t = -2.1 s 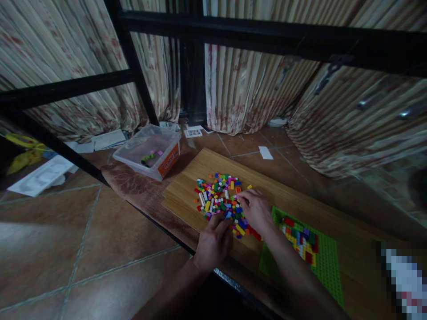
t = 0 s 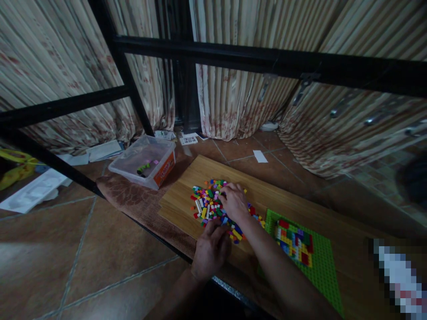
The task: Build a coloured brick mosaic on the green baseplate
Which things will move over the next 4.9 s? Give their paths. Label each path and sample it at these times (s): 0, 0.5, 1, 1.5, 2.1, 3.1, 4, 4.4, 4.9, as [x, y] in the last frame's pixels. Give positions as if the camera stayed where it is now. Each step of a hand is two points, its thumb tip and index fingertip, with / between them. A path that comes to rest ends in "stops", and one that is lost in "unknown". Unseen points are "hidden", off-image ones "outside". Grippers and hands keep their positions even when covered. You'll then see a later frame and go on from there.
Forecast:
small pale brick: hidden [234, 203] [242, 236] [288, 260] [301, 236] [299, 232] hidden hidden hidden
left hand: [227, 237]/[233, 230] [224, 227]/[223, 218] [245, 237]/[240, 242] [255, 251]/[247, 254] [251, 250]/[246, 250] [253, 250]/[245, 250] [249, 250]/[247, 248] [248, 250]/[246, 246] [251, 254]/[247, 252]
right hand: [221, 196]/[220, 194] [235, 204]/[230, 202] [243, 241]/[241, 236] [292, 264]/[285, 256] [304, 239]/[301, 236] [302, 231]/[303, 227] [326, 241]/[318, 232] [278, 265]/[269, 255] [250, 253]/[246, 246]

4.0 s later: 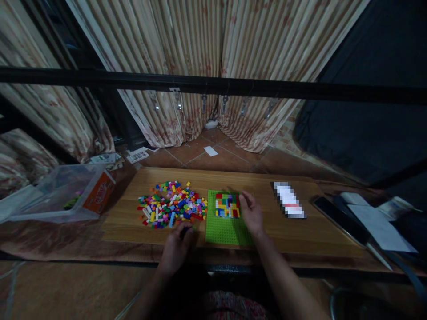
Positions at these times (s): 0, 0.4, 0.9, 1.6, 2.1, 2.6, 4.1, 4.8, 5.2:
small lime green brick: hidden [193, 229] [193, 228] [219, 227] [238, 205] [236, 203] [219, 200] [222, 198] hidden
right hand: [241, 197]/[240, 193] [210, 229]/[206, 225] [193, 232]/[191, 228] [219, 229]/[217, 226] [238, 207]/[237, 205] [236, 205]/[235, 203] [222, 199]/[220, 198] [223, 198]/[224, 195] [222, 196]/[223, 192]

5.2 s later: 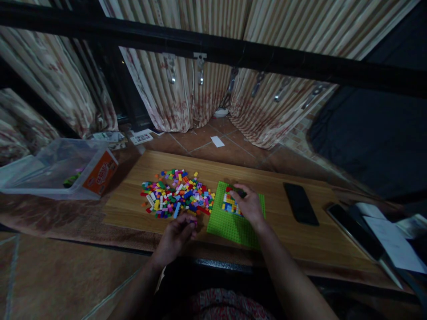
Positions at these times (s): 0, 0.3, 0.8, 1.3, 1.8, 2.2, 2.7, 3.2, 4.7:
small red brick: hidden hidden hidden hidden hidden hidden [189, 186] [204, 187] [234, 192]
left hand: [198, 224]/[196, 222] [198, 224]/[196, 222] [198, 224]/[196, 223] [191, 222]/[195, 222] [187, 214]/[191, 210] stops
right hand: [232, 191]/[233, 187] [230, 190]/[230, 188] [229, 190]/[230, 189] [225, 207]/[221, 205] [209, 205]/[205, 202] [203, 201]/[199, 200] [187, 187]/[187, 189] [209, 189]/[204, 185] [237, 197]/[232, 183]

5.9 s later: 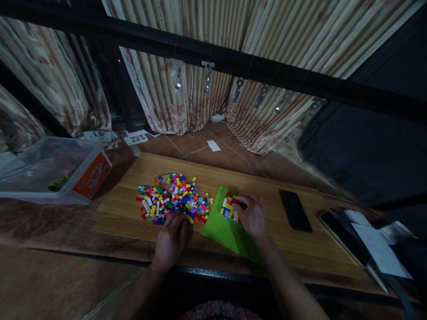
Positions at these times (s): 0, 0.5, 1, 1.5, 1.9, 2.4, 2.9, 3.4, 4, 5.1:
green baseplate with brick mosaic: [236, 221] [234, 221] [233, 220] [238, 223] [247, 226] stops
small purple brick: hidden hidden hidden hidden hidden [201, 218] [208, 212] [242, 219] [249, 214] [249, 215]
left hand: [186, 222]/[189, 219] [186, 222]/[189, 218] [186, 221]/[188, 218] [185, 221]/[189, 219] [186, 222]/[191, 218] [200, 223]/[205, 218] [206, 215]/[207, 214] [244, 221]/[244, 220] [253, 218]/[253, 218] [252, 216]/[252, 219]
right hand: [236, 203]/[235, 199] [234, 197]/[234, 194] [233, 197]/[232, 195] [237, 201]/[233, 199] [264, 212]/[258, 204] [279, 227]/[273, 222] [278, 227]/[271, 224] stops

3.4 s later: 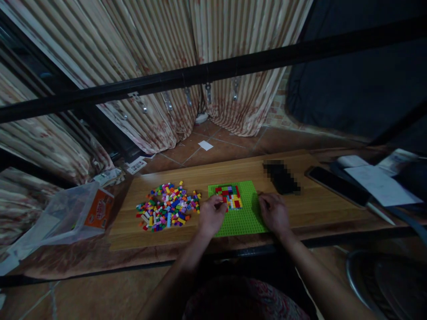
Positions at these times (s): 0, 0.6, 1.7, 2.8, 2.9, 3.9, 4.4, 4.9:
small purple brick: [223, 204] [233, 197] [234, 198] hidden hidden hidden hidden hidden
small yellow-green brick: hidden hidden hidden hidden hidden [196, 212] [218, 213] [241, 200]
left hand: [225, 205]/[226, 204] [238, 199]/[237, 199] [237, 197]/[238, 201] [239, 205]/[237, 203] [240, 206]/[238, 203] [187, 225]/[191, 223] stops
right hand: [260, 199]/[257, 200] [261, 199]/[257, 201] [260, 199]/[257, 200] [261, 200]/[257, 201] [260, 200]/[257, 201] [197, 213]/[198, 213] [218, 218]/[216, 217] [241, 201]/[242, 200]

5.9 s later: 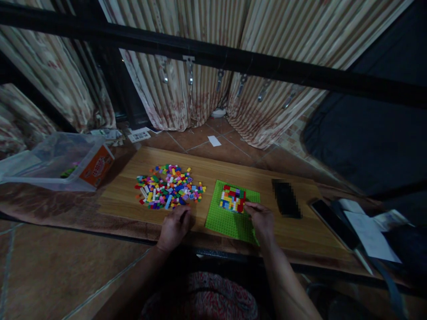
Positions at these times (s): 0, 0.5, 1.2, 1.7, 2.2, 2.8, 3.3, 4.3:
small dark brick: hidden hidden hidden hidden [191, 199] [223, 201] [238, 201] hidden
right hand: [245, 205]/[244, 203] [242, 208]/[241, 205] [213, 227]/[209, 224] [204, 212]/[199, 210] [193, 199]/[189, 197] [224, 206]/[219, 200] [240, 199]/[239, 198] [197, 205]/[194, 204]

